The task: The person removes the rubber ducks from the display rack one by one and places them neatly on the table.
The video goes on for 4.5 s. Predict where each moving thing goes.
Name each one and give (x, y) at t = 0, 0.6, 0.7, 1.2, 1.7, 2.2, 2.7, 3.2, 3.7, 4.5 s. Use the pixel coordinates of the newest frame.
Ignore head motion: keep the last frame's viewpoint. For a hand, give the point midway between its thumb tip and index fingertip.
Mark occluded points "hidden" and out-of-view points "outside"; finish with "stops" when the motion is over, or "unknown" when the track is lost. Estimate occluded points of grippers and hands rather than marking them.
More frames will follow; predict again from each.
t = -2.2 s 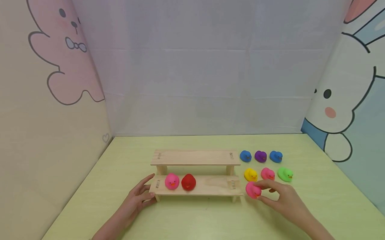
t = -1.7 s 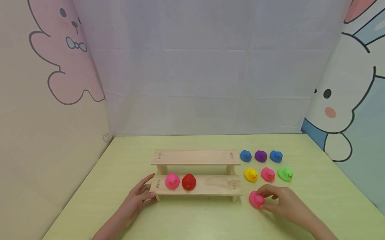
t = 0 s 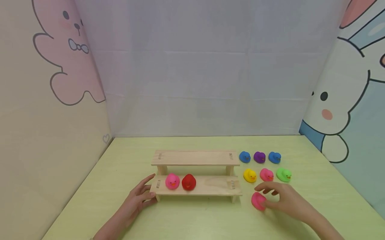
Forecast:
right hand: (255, 197) (233, 186) (226, 186) (197, 181) (187, 182) (186, 182) (184, 184) (185, 183) stops

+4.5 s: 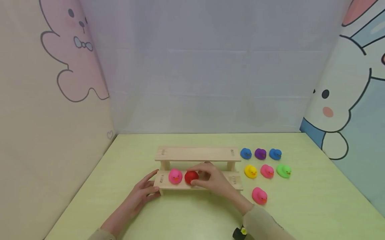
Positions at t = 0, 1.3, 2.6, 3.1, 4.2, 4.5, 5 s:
red rubber duck: (191, 177) (239, 173) (276, 193) stops
right hand: (188, 176) (241, 174) (277, 194) (278, 195) (276, 187) (266, 176) (246, 165)

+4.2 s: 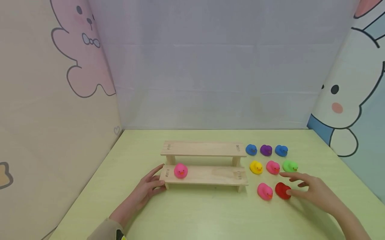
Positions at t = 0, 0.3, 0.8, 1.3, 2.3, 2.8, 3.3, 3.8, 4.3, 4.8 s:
right hand: (281, 183) (272, 172) (251, 161) (217, 161) (180, 169) stops

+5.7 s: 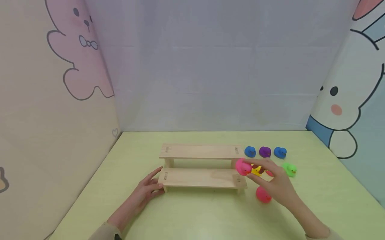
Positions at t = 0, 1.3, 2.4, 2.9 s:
pink rubber duck: (243, 167) (297, 184) (301, 192) (301, 192)
right hand: (246, 169) (298, 184) (302, 192) (302, 192)

